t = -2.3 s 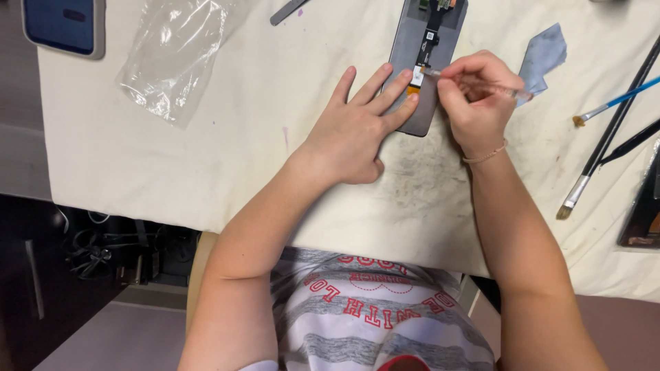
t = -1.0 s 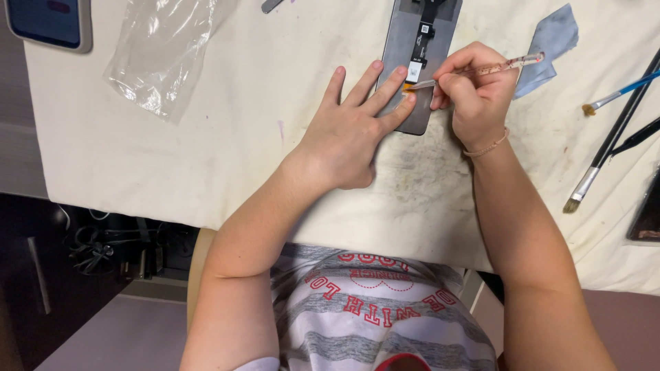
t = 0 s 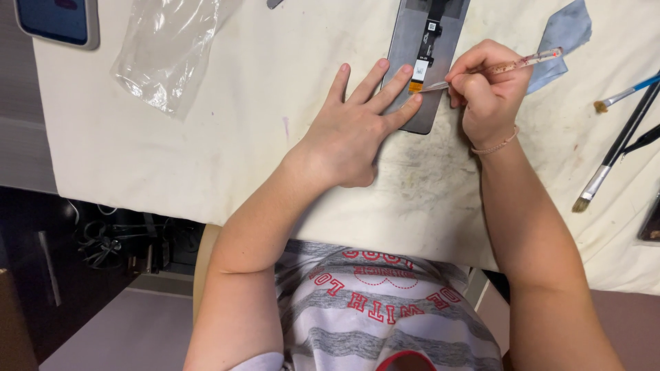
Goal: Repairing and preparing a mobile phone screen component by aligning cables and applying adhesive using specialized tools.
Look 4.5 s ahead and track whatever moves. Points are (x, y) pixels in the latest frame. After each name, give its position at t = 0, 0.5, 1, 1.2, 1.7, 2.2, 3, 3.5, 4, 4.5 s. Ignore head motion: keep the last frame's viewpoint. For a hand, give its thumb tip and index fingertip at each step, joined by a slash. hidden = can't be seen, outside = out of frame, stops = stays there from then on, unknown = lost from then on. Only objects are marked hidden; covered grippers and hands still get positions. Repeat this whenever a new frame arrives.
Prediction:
small brush with clear pinkish handle: (488, 71) (489, 73) (490, 72) (488, 76) (484, 73) (484, 71) (485, 69) (491, 66) (500, 64) (498, 62)
left hand: (365, 164)/(419, 98) (365, 153)/(423, 105) (365, 165)/(419, 94) (371, 193)/(418, 96) (373, 199)/(420, 97) (376, 198)/(421, 100) (399, 186)/(421, 97) stops
right hand: (458, 79)/(452, 82) (460, 82)/(453, 85) (463, 76)/(456, 80) (460, 82)/(452, 86) (455, 76)/(448, 81) (456, 74)/(449, 80) (459, 68)/(445, 71) (465, 64)/(454, 68) (474, 61)/(463, 65) (472, 60)/(460, 64)

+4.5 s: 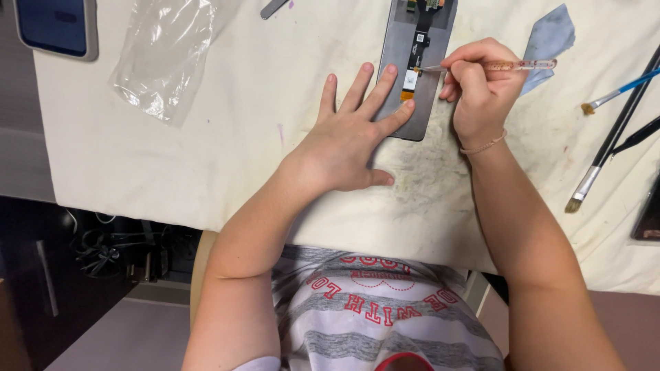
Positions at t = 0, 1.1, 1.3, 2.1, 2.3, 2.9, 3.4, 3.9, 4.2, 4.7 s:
small brush with clear pinkish handle: (485, 66) (482, 63) (483, 62) (489, 57) (487, 55) (478, 56) (478, 53) (481, 51) (485, 51) (491, 54)
right hand: (460, 65)/(448, 68) (456, 60)/(445, 64) (458, 60)/(447, 63) (464, 53)/(452, 54) (461, 48)/(450, 52) (455, 48)/(444, 50) (455, 46)/(445, 45) (461, 41)/(452, 41) (466, 42)/(455, 44) (469, 43)/(457, 43)

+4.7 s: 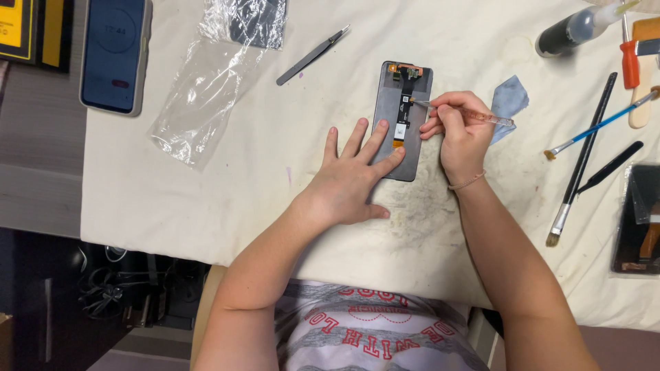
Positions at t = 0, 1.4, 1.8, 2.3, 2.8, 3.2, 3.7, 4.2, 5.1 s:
small brush with clear pinkish handle: (462, 113) (453, 113) (445, 107) (448, 106) (455, 102) (452, 101) (452, 102) (448, 103) (447, 100)
right hand: (443, 105)/(434, 105) (445, 106)/(433, 103) (438, 103)/(430, 98) (446, 111)/(435, 99) (453, 106)/(444, 94) (451, 101)/(441, 89) (452, 100)/(441, 89) (444, 100)/(434, 89) (447, 101)/(434, 85)

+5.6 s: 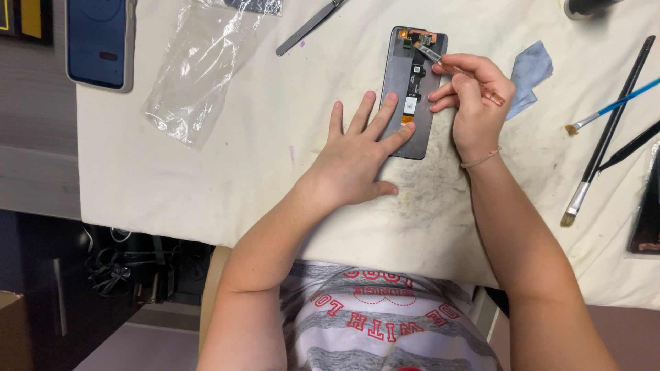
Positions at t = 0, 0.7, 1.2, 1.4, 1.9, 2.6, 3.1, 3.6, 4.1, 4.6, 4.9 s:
phone screen panel with flex cable: (414, 93) (413, 93) (413, 94) (413, 93) (413, 93) (413, 92) (413, 94) (414, 92) (411, 95) (387, 119) (385, 125)
small brush with clear pinkish handle: (460, 73) (451, 68) (445, 69) (441, 69) (441, 67) (445, 72) (447, 75) (450, 75) (454, 79) (441, 71) (450, 65)
right hand: (459, 75)/(444, 59) (450, 73)/(439, 51) (449, 74)/(436, 50) (447, 76)/(431, 52) (446, 75)/(432, 50) (450, 79)/(433, 59) (453, 80)/(435, 62) (457, 83)/(438, 62) (458, 87)/(438, 66) (415, 93)/(415, 68) (424, 99)/(420, 65)

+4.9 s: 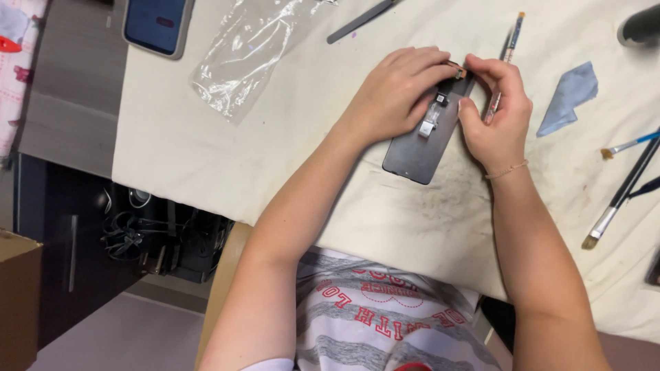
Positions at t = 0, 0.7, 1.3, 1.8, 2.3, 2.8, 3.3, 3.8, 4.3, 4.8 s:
phone screen panel with flex cable: (427, 122) (418, 127) (413, 122) (420, 128) (423, 127) (386, 92) stops
small brush with clear pinkish handle: (505, 68) (476, 89) (493, 78) (482, 73) (486, 76) (501, 70) (555, 61) (492, 79) (488, 77) (481, 75)
left hand: (429, 93)/(456, 72) (425, 67)/(436, 50) (413, 64)/(413, 67) (430, 54)/(435, 45) (457, 142)/(445, 77) (423, 115)/(446, 69) (430, 117)/(446, 68) (430, 121)/(449, 67) (431, 121)/(452, 63) (433, 121)/(462, 73)
right hand: (471, 99)/(474, 64) (447, 113)/(462, 118) (459, 100)/(473, 101) (456, 102)/(459, 99) (459, 98)/(462, 98) (469, 92)/(475, 91) (572, 82)/(582, 25) (479, 67)/(479, 63) (479, 67)/(478, 66) (472, 65)/(470, 63)

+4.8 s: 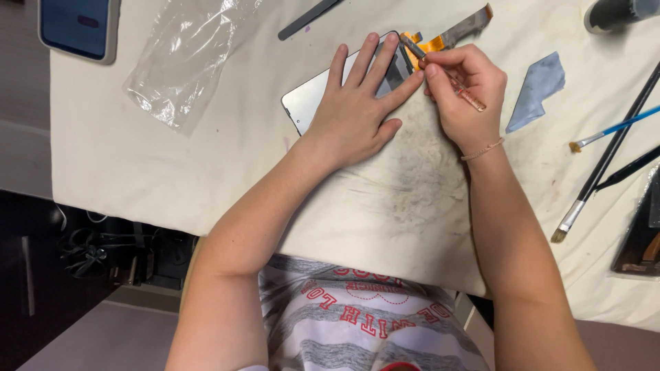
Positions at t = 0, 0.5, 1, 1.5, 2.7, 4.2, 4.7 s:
small brush with clear pinkish handle: (442, 72) (451, 76) (454, 80) (455, 80) (475, 82) (470, 76) (481, 69)
left hand: (397, 120)/(424, 69) (398, 120)/(422, 71) (409, 133)/(425, 74) (398, 161)/(424, 76) stops
right hand: (433, 62)/(431, 59) (438, 64)/(437, 65) (441, 67)/(441, 68) (443, 70)/(443, 71) (460, 80)/(456, 74) (460, 64)/(456, 63) (470, 56)/(467, 57)

